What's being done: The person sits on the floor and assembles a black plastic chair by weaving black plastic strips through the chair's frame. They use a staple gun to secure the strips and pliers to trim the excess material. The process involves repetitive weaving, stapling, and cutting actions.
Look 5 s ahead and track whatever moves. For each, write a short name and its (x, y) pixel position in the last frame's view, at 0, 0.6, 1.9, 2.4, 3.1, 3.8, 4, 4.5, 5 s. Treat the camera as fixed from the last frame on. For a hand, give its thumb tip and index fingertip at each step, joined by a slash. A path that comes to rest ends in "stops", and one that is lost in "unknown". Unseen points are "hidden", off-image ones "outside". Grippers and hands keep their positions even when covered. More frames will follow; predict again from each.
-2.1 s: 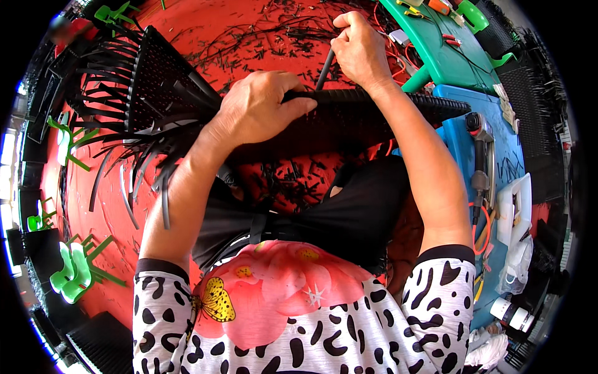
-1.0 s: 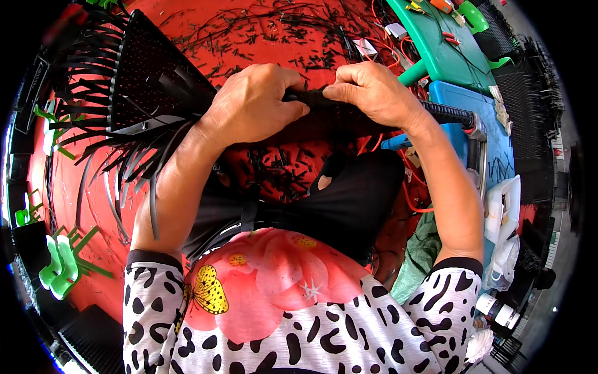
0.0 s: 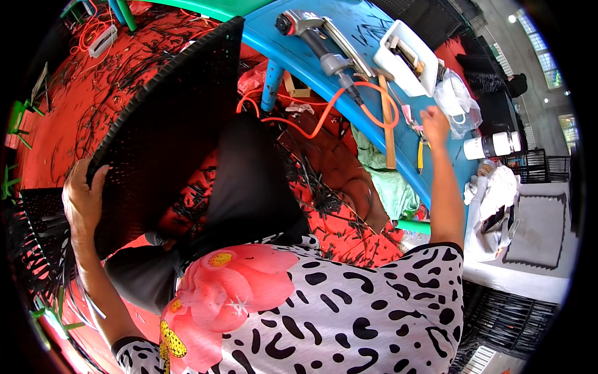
black woven chair frame: (159, 140) (126, 217) (142, 215) (139, 225) (140, 231) (138, 234) (140, 234) (135, 231) (156, 199)
yellow-handled cutting pliers: (421, 148) (458, 146) (182, 180) (180, 200) (189, 204) (193, 203) (195, 203) (198, 201) (193, 202)
left hand: (102, 167)/(93, 163) (148, 218)/(133, 215) (188, 209)/(178, 207) (179, 207)/(171, 211) (178, 206)/(170, 208) (169, 200)/(163, 206) (170, 200)/(164, 206) (169, 199)/(165, 203) (151, 193)/(147, 198)
right hand: (418, 113)/(426, 110) (454, 141)/(455, 136) (204, 191)/(201, 166) (203, 205)/(211, 180) (203, 210)/(210, 184) (200, 213)/(205, 185) (199, 215)/(205, 187) (200, 215)/(204, 186) (194, 215)/(201, 187)

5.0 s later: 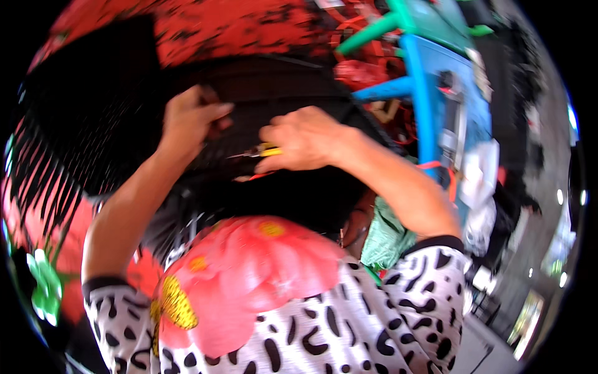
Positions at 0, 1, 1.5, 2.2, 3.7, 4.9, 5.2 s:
black woven chair frame: (229, 117) (302, 119) (257, 129) (111, 180) (86, 178) (65, 192) (65, 192)
yellow-handled cutting pliers: (263, 151) (452, 233) (446, 231) (446, 231) hidden hidden hidden
left hand: (228, 107)/(218, 108) (289, 157)/(287, 155) (286, 209)/(284, 213) (228, 228)/(227, 211) (172, 215)/(170, 205) (172, 173)/(167, 166) (181, 173)/(173, 165)
right hand: (263, 168)/(283, 143) (448, 206)/(454, 209) (299, 193)/(304, 185) (403, 125)/(403, 122) (279, 141)/(276, 110) (368, 92)/(362, 99) (540, 129)/(531, 138)

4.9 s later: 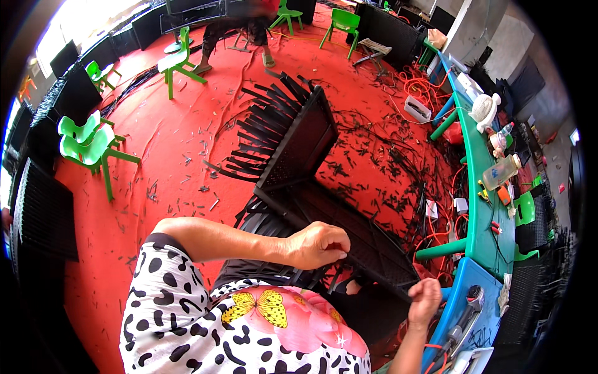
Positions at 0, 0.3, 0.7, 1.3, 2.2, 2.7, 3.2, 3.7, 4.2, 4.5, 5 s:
left hand: (341, 256)/(343, 251) (342, 259)/(343, 254) (344, 259)/(345, 254) (353, 265)/(354, 256) outside/(386, 373) (242, 298)/(294, 293) (197, 244)/(194, 233) (215, 246)/(214, 234) (218, 245)/(218, 237) (222, 246)/(222, 237) (234, 240)/(223, 237)
right hand: (429, 282)/(424, 285) (529, 322)/(519, 330) (426, 286)/(425, 290) (406, 283)/(409, 286) (406, 282)/(409, 285) (406, 283)/(409, 285) (428, 313)/(403, 276) outside outside outside outside

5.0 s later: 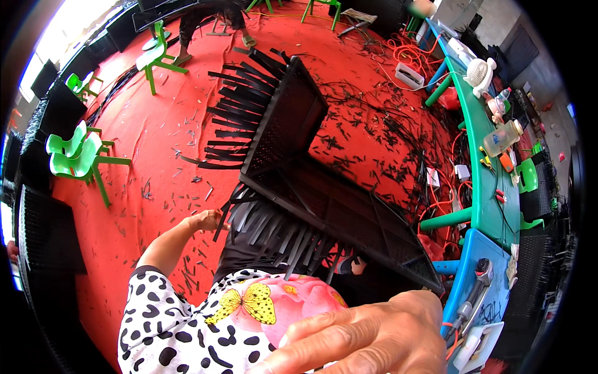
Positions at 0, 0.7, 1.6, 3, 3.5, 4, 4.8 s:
black woven chair frame: (318, 192) (318, 192) (323, 207) (354, 210) (347, 207) (341, 206) (359, 191)
left hand: (229, 229)/(218, 227) (214, 227)/(210, 219) (220, 233)/(217, 226) (300, 219)/(309, 212) (295, 216)/(313, 186) (318, 190)/(324, 163) (336, 293)/(349, 286)
right hand: outside (375, 259)/(393, 228) (358, 258)/(370, 240) (404, 266)/(420, 249) (377, 272)/(394, 250) (391, 240)/(407, 222) (400, 184)/(399, 183)

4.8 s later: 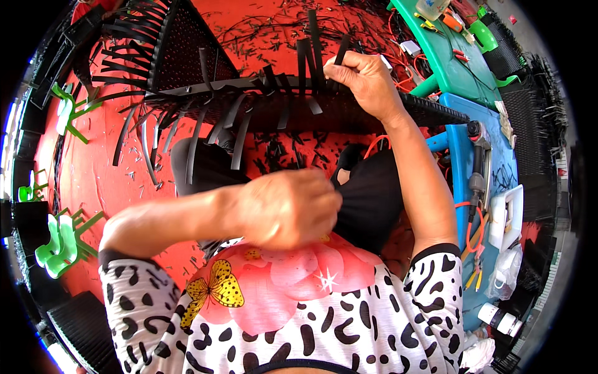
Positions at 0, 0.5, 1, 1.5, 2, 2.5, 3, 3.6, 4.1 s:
black woven chair frame: (266, 101) (268, 105) (268, 109) (271, 105) (226, 100) (228, 83) (205, 90) (226, 98) (234, 87)
left hand: (307, 227)/(317, 213) (314, 106)/(310, 89) (319, 101)/(310, 88) (314, 99)/(308, 86) (318, 95)/(311, 87) (324, 92)/(314, 87) (331, 98)/(314, 87) (324, 90)/(311, 80) (326, 81)/(314, 72)
right hand: (321, 71)/(322, 71) (334, 75)/(336, 77) (337, 97)/(338, 75) (332, 94)/(337, 72) (350, 88)/(354, 62) (220, 246)/(140, 226) (104, 338)/(70, 346) (287, 159)/(250, 131) (347, 65)/(348, 53)

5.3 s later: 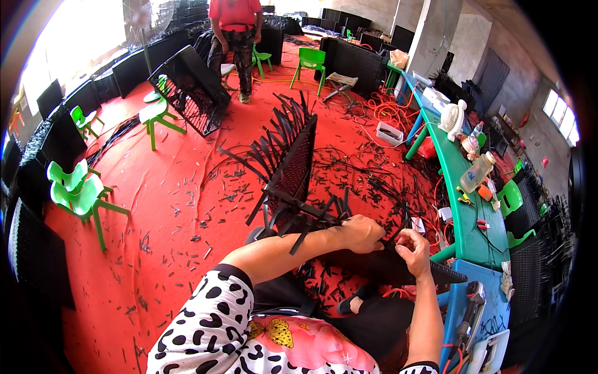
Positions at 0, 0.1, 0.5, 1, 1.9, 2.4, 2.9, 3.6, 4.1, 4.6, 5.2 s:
black woven chair frame: (322, 224) (323, 221) (321, 215) (320, 215) (290, 201) (325, 219) (325, 212) (325, 220) (335, 223) (337, 227) (335, 233)
left hand: (380, 249)/(373, 239) (380, 247)/(374, 237) (381, 242)/(374, 233) (381, 238)/(374, 229) (382, 252)/(377, 242) (385, 243)/(379, 233) (385, 232)/(377, 225) (384, 233)/(377, 225) (381, 234)/(378, 225) (377, 232)/(379, 223) (377, 245)/(373, 238)
right hand: (396, 247)/(399, 235) (396, 246)/(399, 234) (397, 242)/(400, 229) (407, 231)/(408, 217) (173, 320)/(130, 309) (379, 322)/(377, 302) (379, 324)/(378, 306) (380, 319)/(380, 301) (399, 261)/(404, 250) (390, 223)/(393, 223) (400, 231)/(390, 242)

